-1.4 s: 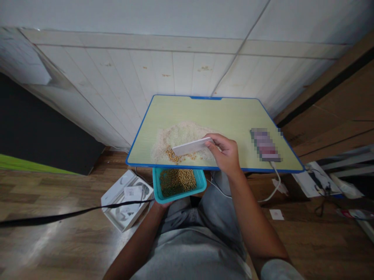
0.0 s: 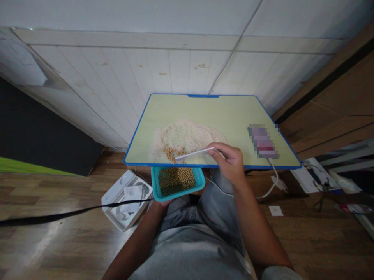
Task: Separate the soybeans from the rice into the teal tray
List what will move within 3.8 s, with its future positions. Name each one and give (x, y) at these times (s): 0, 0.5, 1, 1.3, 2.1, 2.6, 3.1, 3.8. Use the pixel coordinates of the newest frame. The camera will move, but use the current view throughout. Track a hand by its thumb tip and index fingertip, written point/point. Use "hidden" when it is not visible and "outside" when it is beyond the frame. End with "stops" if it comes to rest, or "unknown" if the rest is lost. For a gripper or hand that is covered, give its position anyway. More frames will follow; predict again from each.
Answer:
white flat rectangular scraper: (195, 153) (200, 156) (195, 158) (205, 154) (209, 151) (210, 150) (210, 152) (216, 157)
right hand: (209, 150)/(204, 151) (213, 153)/(210, 152) (208, 158)/(206, 154) (216, 155)/(216, 150) (221, 153)/(222, 148) (223, 153)/(224, 149) (223, 155)/(223, 151) (229, 157)/(230, 154)

